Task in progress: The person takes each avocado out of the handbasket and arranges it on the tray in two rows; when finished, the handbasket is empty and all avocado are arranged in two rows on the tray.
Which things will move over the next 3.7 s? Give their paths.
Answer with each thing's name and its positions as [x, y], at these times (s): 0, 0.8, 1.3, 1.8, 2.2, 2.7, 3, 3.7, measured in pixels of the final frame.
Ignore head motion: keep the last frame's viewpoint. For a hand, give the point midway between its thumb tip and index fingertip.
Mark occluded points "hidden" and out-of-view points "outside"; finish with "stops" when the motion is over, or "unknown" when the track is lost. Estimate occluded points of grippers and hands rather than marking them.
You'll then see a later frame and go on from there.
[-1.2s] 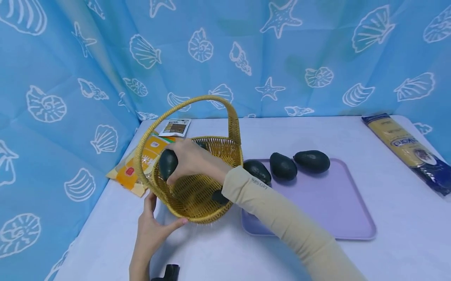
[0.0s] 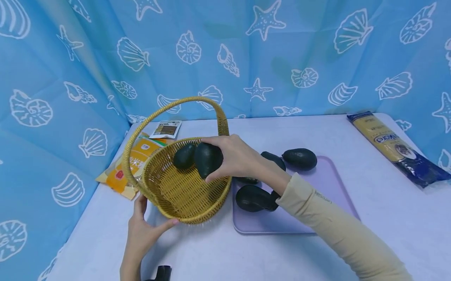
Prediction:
dark green avocado: [208, 160] [241, 164] [261, 172] [272, 179] [280, 183] [284, 192] [286, 195] [285, 196]
right hand: [206, 159] [240, 164] [260, 171] [271, 177] [279, 182] [283, 190] stops

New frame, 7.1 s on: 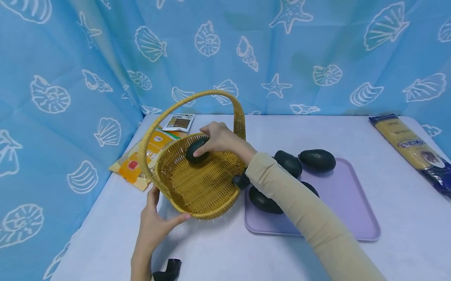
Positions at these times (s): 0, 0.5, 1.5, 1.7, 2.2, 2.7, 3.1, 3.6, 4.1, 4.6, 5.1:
dark green avocado: [198, 151] [198, 151] [192, 154] [192, 154] [190, 146] [196, 141] [208, 142] [228, 146] [256, 147] [290, 150] [324, 159]
right hand: [201, 141] [202, 141] [198, 155] [197, 155] [195, 148] [203, 142] [213, 141] [233, 146] [259, 148] [293, 151] [326, 159]

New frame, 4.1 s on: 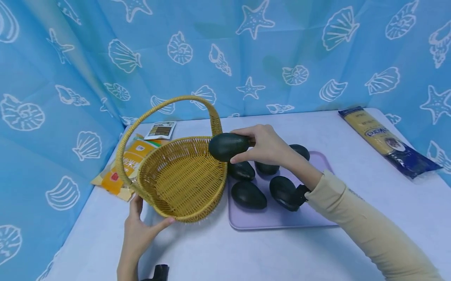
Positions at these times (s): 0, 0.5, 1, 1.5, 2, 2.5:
dark green avocado: [229, 147] [262, 147] [293, 153] [313, 170] [311, 182] [310, 183]
right hand: [232, 147] [265, 148] [295, 153] [314, 169] [313, 181] [312, 183]

